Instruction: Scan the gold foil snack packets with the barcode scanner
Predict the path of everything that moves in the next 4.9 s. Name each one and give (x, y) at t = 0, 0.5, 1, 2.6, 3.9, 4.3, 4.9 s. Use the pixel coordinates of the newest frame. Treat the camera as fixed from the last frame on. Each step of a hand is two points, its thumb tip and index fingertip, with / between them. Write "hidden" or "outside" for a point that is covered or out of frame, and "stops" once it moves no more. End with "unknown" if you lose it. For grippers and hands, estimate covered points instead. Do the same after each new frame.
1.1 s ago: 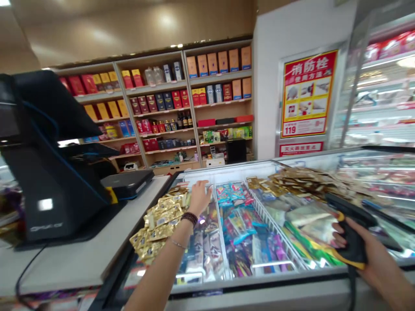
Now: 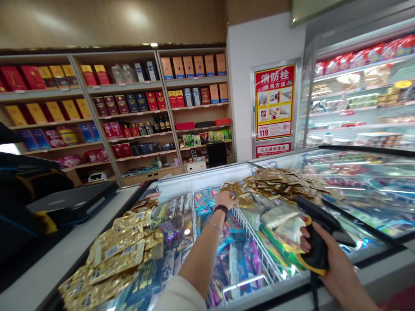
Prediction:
black and yellow barcode scanner: (317, 232) (279, 233) (215, 237) hidden hidden hidden (270, 237)
gold foil snack packet: (231, 191) (205, 210) (188, 205) (159, 200) hidden hidden hidden
gold foil snack packet: hidden hidden hidden hidden (230, 186) (220, 185) (200, 212)
left hand: (239, 199)/(233, 198) (197, 203)/(200, 206) (174, 201)/(185, 200) (153, 205)/(155, 197) (233, 191)/(228, 188) (220, 187)/(217, 186) (190, 210)/(190, 211)
right hand: (305, 221)/(304, 221) (266, 225)/(268, 226) (202, 246)/(216, 256) unknown

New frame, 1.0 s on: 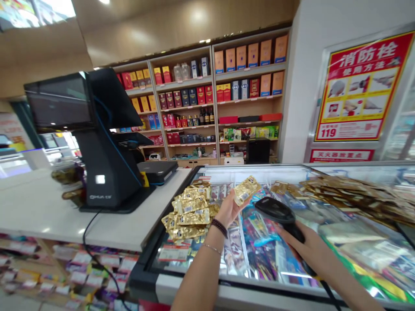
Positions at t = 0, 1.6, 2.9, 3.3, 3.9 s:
black and yellow barcode scanner: (285, 222) hidden hidden hidden (352, 243)
gold foil snack packet: (246, 190) (217, 181) hidden hidden hidden
gold foil snack packet: hidden hidden (284, 184) (273, 181) (256, 199)
left hand: (235, 184)/(242, 186) (213, 184)/(214, 178) (288, 190)/(282, 185) (273, 183)/(269, 181) (248, 196)/(246, 197)

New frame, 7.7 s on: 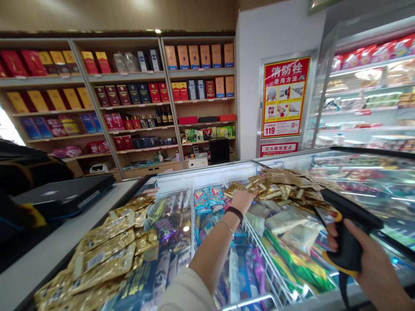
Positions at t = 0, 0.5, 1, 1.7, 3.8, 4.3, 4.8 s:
black and yellow barcode scanner: (349, 229) (345, 229) (279, 223) (233, 230) hidden (314, 217) (312, 218)
gold foil snack packet: (250, 188) (231, 204) (202, 205) (195, 207) hidden hidden hidden
left hand: (250, 198)/(257, 194) (224, 208)/(224, 198) (200, 208)/(193, 207) (189, 208)/(184, 208) (189, 208)/(191, 200) unknown
right hand: (335, 218)/(333, 220) (328, 222)/(330, 220) (263, 217)/(270, 221) (220, 226)/(231, 238) unknown

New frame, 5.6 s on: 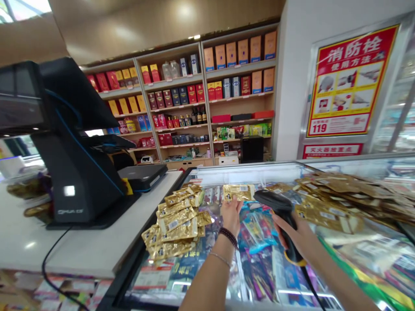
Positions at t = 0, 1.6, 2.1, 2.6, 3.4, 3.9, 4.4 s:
black and yellow barcode scanner: (283, 219) hidden hidden outside (406, 232) (296, 217) (283, 224)
gold foil snack packet: (238, 193) (192, 188) (176, 208) hidden hidden hidden hidden
gold foil snack packet: hidden hidden hidden hidden (298, 201) (249, 198) (241, 195)
left hand: (237, 191)/(233, 200) (191, 188)/(181, 185) (172, 207)/(164, 197) (254, 199)/(253, 190) (290, 204)/(286, 196) (245, 197)/(240, 197) (237, 196)/(234, 195)

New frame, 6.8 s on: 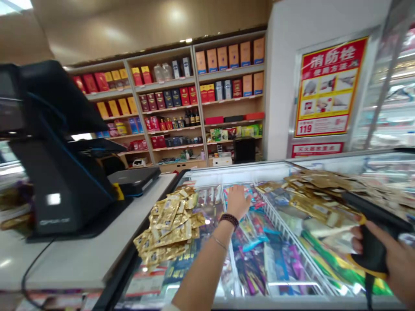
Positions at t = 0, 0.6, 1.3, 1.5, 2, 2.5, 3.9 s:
black and yellow barcode scanner: (376, 231) (380, 233) (321, 228) (275, 223) (261, 218) (262, 220) hidden
gold foil snack packet: (267, 187) (270, 185) (255, 202) (234, 196) (232, 194) (230, 193) (201, 189)
left hand: (248, 195)/(247, 189) (268, 192)/(260, 186) (247, 196)/(242, 200) (225, 192)/(224, 196) (221, 190)/(223, 192) (220, 189)/(221, 192) (198, 192)/(192, 184)
right hand: (356, 211)/(359, 227) (361, 216)/(362, 221) (306, 216)/(307, 229) (263, 216)/(267, 229) (253, 223)/(261, 235) (253, 222)/(263, 237) unknown

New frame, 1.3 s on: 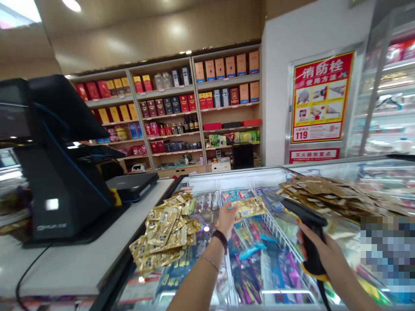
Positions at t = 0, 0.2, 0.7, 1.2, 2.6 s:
black and yellow barcode scanner: (311, 233) (267, 228) (254, 223) (254, 225) hidden
gold foil snack packet: (249, 207) (229, 201) (227, 199) (225, 198) (197, 194)
left hand: (242, 201)/(237, 205) (220, 198)/(219, 201) (217, 196)/(219, 198) (215, 194)/(217, 197) (194, 197)/(189, 189)
right hand: (296, 221)/(299, 234) (255, 221)/(260, 234) (246, 228)/(254, 240) (246, 227)/(256, 242) unknown

